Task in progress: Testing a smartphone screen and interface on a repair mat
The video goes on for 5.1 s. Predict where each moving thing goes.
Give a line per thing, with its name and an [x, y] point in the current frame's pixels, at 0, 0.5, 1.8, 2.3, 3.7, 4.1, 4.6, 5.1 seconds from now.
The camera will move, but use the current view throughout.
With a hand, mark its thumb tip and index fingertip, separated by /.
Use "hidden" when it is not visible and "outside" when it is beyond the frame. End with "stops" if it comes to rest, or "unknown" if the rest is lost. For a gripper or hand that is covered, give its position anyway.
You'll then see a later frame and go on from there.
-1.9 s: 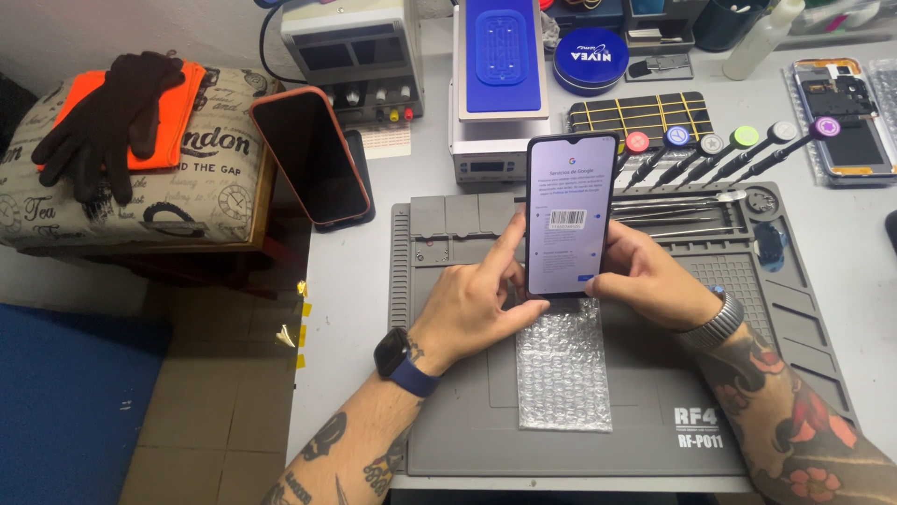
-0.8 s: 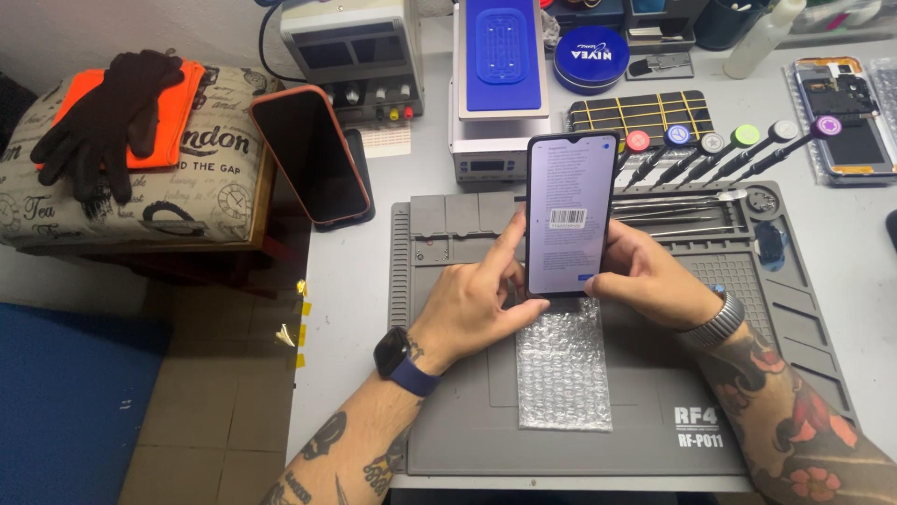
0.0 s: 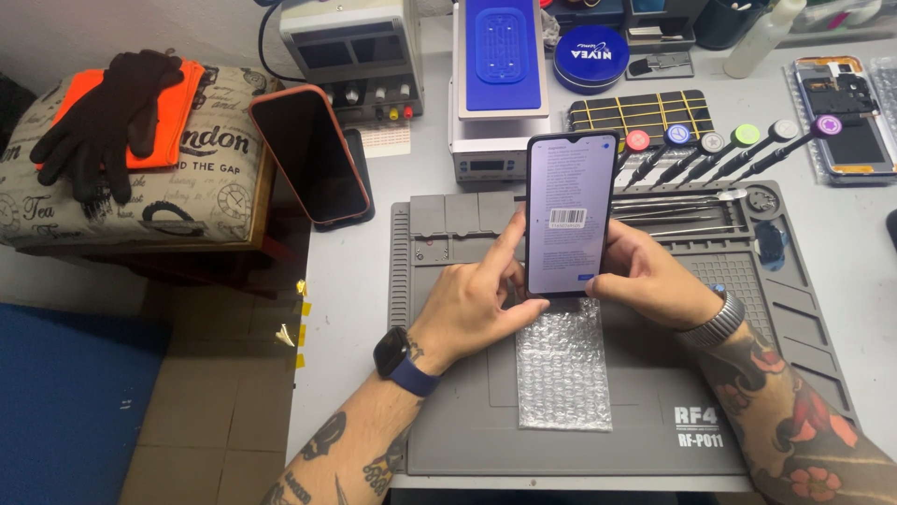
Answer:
right hand: [582, 287]/[556, 239] [582, 288]/[557, 240] [577, 289]/[558, 244] [586, 274]/[563, 238] [555, 268]/[558, 226] [569, 241]/[563, 223] [579, 258]/[564, 234] [581, 286]/[560, 242]

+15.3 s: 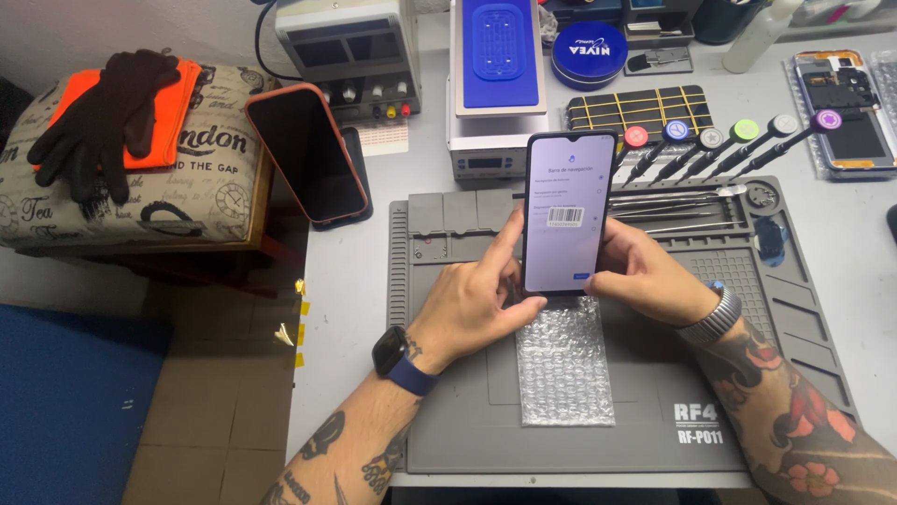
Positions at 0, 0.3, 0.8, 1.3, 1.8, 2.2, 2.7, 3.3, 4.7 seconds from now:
right hand: [577, 285]/[552, 243] [580, 283]/[555, 242] [578, 282]/[556, 243] [579, 284]/[557, 244] [579, 283]/[556, 243] [581, 272]/[555, 241] [628, 212]/[539, 234] [614, 221]/[543, 232] [590, 242]/[551, 228]

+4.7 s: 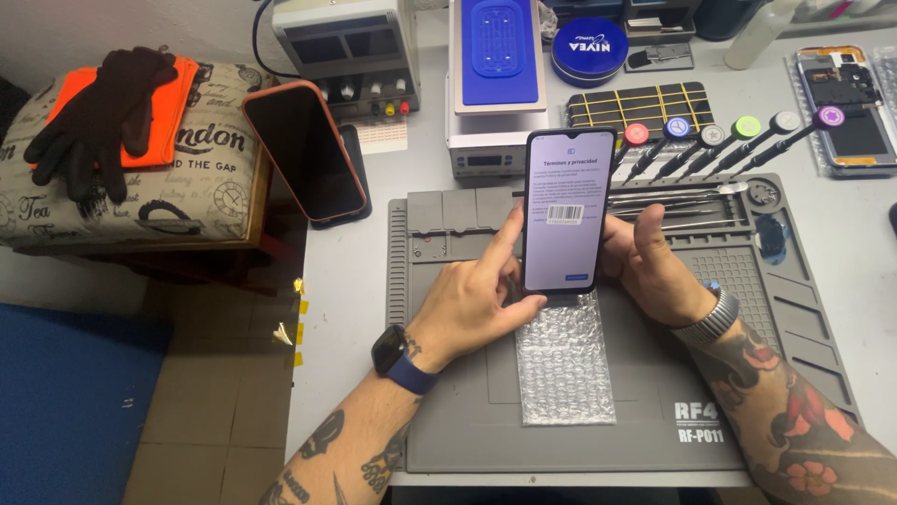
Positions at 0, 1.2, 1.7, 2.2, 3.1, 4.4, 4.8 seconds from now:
right hand: [590, 240]/[551, 226] [619, 203]/[567, 250] [620, 206]/[597, 264] [555, 274]/[551, 229] [615, 202]/[565, 233] [612, 201]/[576, 238] [618, 201]/[577, 237]

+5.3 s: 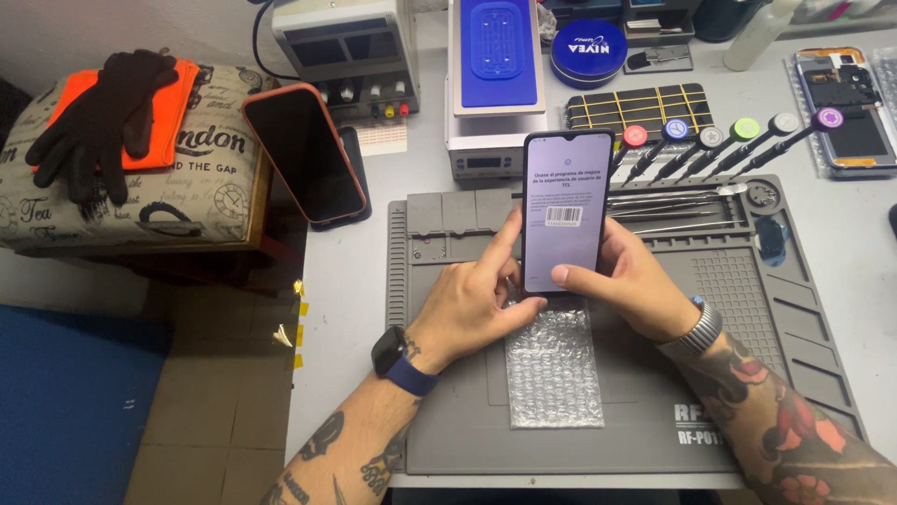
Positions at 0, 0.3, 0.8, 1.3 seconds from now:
right hand: [549, 273]/[551, 229] [578, 228]/[553, 225] [626, 201]/[549, 230] [647, 208]/[562, 226]

